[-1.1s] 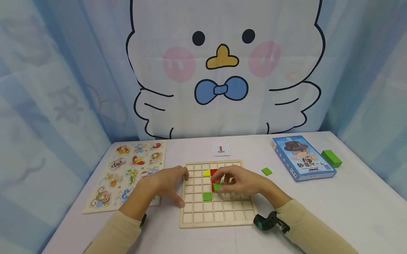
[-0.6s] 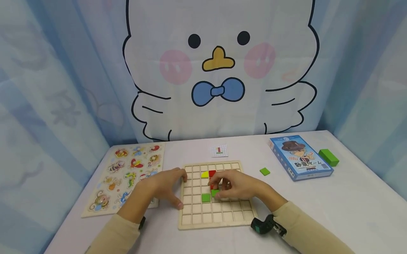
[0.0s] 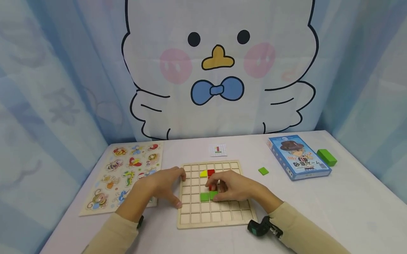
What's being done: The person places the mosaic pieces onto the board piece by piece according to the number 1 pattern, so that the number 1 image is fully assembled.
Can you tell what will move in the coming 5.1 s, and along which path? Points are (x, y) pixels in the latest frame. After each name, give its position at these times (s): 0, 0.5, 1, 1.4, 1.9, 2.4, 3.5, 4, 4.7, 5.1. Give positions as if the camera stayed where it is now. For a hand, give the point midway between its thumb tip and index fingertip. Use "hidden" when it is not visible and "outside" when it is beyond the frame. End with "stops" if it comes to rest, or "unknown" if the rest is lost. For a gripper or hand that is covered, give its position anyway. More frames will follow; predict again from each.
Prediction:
right hand: (210, 194) (212, 194) (213, 194) (216, 191) (222, 183) (232, 178) (252, 168) (259, 168) (261, 171) (262, 172)

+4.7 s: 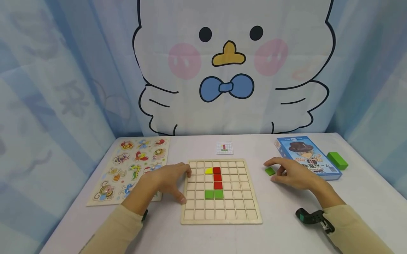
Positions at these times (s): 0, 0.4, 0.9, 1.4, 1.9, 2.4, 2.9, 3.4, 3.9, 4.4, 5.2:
green square mosaic tile: (270, 171) (271, 173) (267, 174) (261, 169) (253, 169) (241, 173) (233, 179) (229, 182) (228, 186) (228, 189) (228, 193)
right hand: (268, 171) (269, 173) (265, 172) (260, 167) (253, 169) (241, 173) (233, 178) (229, 181) (228, 185) (227, 188) (226, 191)

